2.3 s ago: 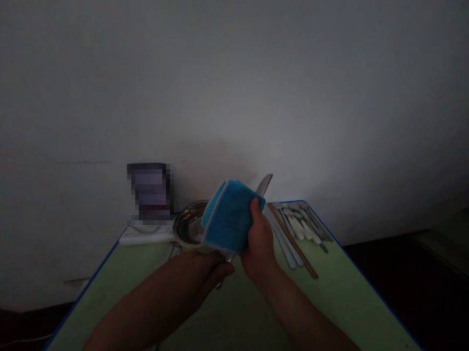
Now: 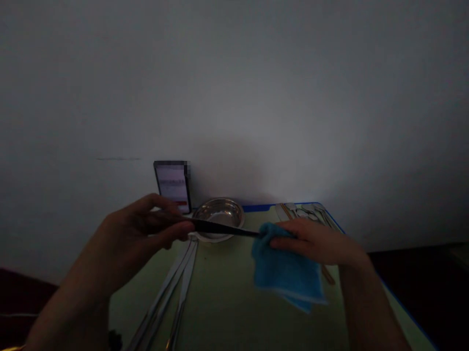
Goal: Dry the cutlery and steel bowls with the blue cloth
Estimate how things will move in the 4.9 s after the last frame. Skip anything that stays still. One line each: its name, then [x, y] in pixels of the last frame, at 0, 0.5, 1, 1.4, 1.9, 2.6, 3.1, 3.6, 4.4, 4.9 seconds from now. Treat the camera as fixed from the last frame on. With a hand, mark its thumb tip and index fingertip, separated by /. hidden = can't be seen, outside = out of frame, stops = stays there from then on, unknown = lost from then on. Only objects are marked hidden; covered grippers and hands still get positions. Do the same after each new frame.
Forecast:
blue cloth: [286, 265] [278, 280] [304, 268] [306, 275] [288, 297] [297, 300] [288, 306] [302, 281] [291, 294] [313, 277]
steel table knife: [253, 234] [256, 251] [262, 239] [263, 243] [258, 256] [257, 258] [258, 252] [260, 246] [252, 260] [265, 242]
left hand: [192, 224]/[185, 224] [229, 253]/[224, 260] [209, 240]/[209, 246] [227, 245]/[221, 259] [251, 259]/[239, 281] [231, 261]/[233, 261] [243, 265]/[240, 275] [205, 247]/[207, 250] [213, 265]/[209, 268] [227, 244]/[229, 232]
right hand: [271, 245]/[270, 256] [253, 259]/[259, 262] [283, 247]/[282, 251] [280, 252]/[284, 256] [254, 270]/[260, 269] [259, 273]/[264, 274] [251, 280]/[252, 272] [268, 258]/[274, 266] [256, 271]/[262, 274] [277, 249]/[283, 259]

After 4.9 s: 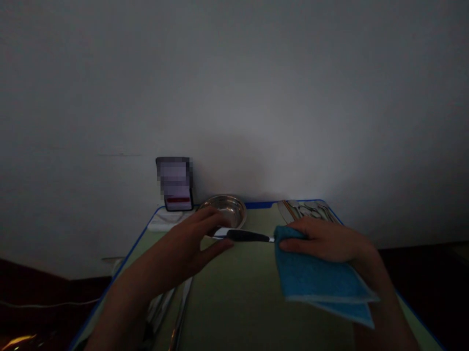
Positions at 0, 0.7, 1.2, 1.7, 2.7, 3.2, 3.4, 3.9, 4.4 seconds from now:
blue cloth: [319, 275] [302, 282] [302, 271] [306, 277] [304, 278] [313, 273] [300, 275] [283, 287] [300, 268]
steel table knife: [270, 239] [264, 245] [259, 247] [263, 253] [263, 252] [272, 244] [264, 252] [259, 257] [267, 246]
left hand: [231, 241]/[233, 229] [246, 250]/[244, 247] [237, 250]/[226, 259] [231, 255]/[235, 270] [240, 252]/[237, 272] [220, 246]/[222, 264] [231, 257]/[232, 275] [250, 267]/[244, 281] [230, 257]/[229, 263]
right hand: [281, 246]/[287, 256] [267, 254]/[276, 255] [279, 256]/[270, 249] [282, 260]/[273, 256] [278, 262]/[276, 263] [287, 254]/[284, 254] [276, 253]/[277, 255] [259, 256]/[267, 266] [274, 242]/[290, 257]

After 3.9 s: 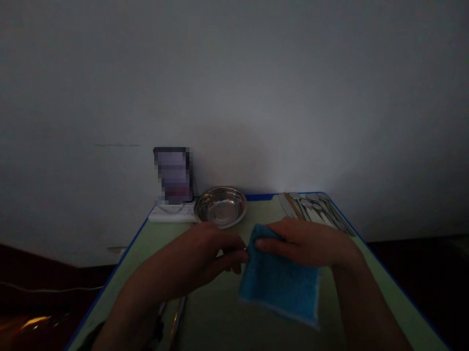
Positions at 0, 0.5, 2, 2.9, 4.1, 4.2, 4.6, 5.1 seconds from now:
blue cloth: [280, 277] [297, 259] [312, 254] [324, 265] [288, 284] [288, 286] [285, 275] [302, 266]
steel table knife: [256, 248] [265, 237] [268, 221] [277, 235] [254, 246] [254, 248] [253, 239] [261, 232]
left hand: [247, 257]/[241, 270] [228, 248]/[227, 253] [203, 217]/[207, 207] [211, 234]/[217, 237] [212, 242]/[214, 250] [217, 246]/[220, 254] [213, 241]/[217, 244] [205, 231]/[213, 232]
right hand: [257, 247]/[265, 257] [272, 234]/[288, 248] [288, 224]/[289, 234] [296, 242]/[297, 245] [262, 259]/[267, 256] [261, 261]/[265, 259] [260, 252]/[266, 252] [278, 243]/[281, 246]

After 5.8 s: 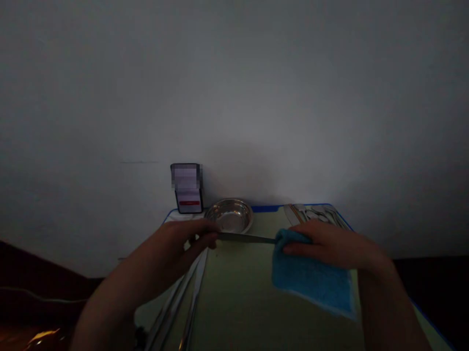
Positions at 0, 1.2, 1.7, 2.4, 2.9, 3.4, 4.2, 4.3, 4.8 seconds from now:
blue cloth: [310, 274] [285, 293] [306, 280] [306, 281] [272, 299] [296, 279] [282, 287] [287, 284] [282, 287]
steel table knife: [270, 241] [259, 251] [267, 247] [266, 247] [251, 263] [261, 247] [257, 252] [258, 251] [256, 255]
left hand: [213, 238]/[218, 239] [238, 257]/[250, 246] [222, 249]/[229, 246] [217, 251]/[223, 250] [232, 259]/[228, 273] [216, 242]/[206, 259] [237, 248]/[226, 264] [229, 245]/[220, 262] [241, 249]/[238, 263]
right hand: [283, 250]/[286, 256] [254, 271]/[260, 260] [274, 262]/[280, 255] [273, 262]/[281, 256] [245, 276]/[250, 271] [270, 255]/[274, 261] [255, 263]/[258, 265] [259, 261]/[264, 263] [250, 277]/[255, 261]

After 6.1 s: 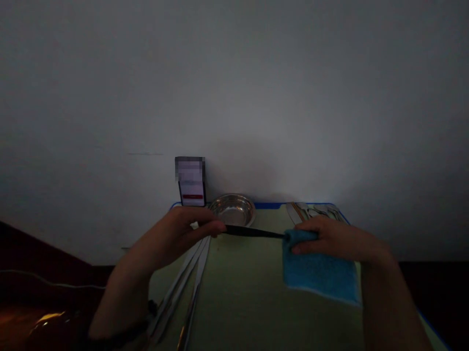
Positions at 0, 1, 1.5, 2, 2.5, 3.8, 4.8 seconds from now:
blue cloth: [319, 270] [301, 270] [277, 274] [292, 320] [298, 244] [309, 231] [307, 248]
steel table knife: [277, 235] [266, 231] [254, 229] [263, 248] [237, 266] [276, 266] [267, 268]
left hand: [225, 227]/[217, 240] [207, 216]/[201, 218] [220, 205]/[217, 213] [267, 236]/[267, 241] [246, 232]/[248, 242] [274, 282]/[276, 292] [267, 280]/[271, 274]
right hand: [292, 249]/[292, 251] [276, 249]/[281, 252] [258, 249]/[270, 260] [278, 279]/[280, 293] [322, 238]/[300, 240] [322, 237]/[312, 227] [319, 241]/[305, 233]

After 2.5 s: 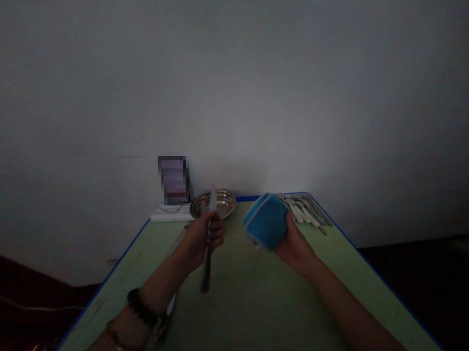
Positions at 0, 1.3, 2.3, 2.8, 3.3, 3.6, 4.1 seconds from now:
blue cloth: [265, 220] [276, 210] [276, 225] [258, 234] [269, 228] [260, 236] [255, 239]
steel table knife: [210, 239] [248, 241] [241, 245] [254, 259] [262, 254] [254, 260] [253, 258]
left hand: [218, 212]/[219, 220] [245, 253]/[248, 262] [239, 253]/[245, 251] [253, 270]/[255, 284] [253, 278]/[245, 300] [252, 275]/[246, 292] [253, 278]/[249, 289]
right hand: [284, 212]/[267, 217] [286, 214]/[278, 206] [286, 218]/[273, 212] [268, 223]/[263, 222] [280, 221]/[273, 220] [271, 225]/[265, 226] [265, 230]/[259, 229]

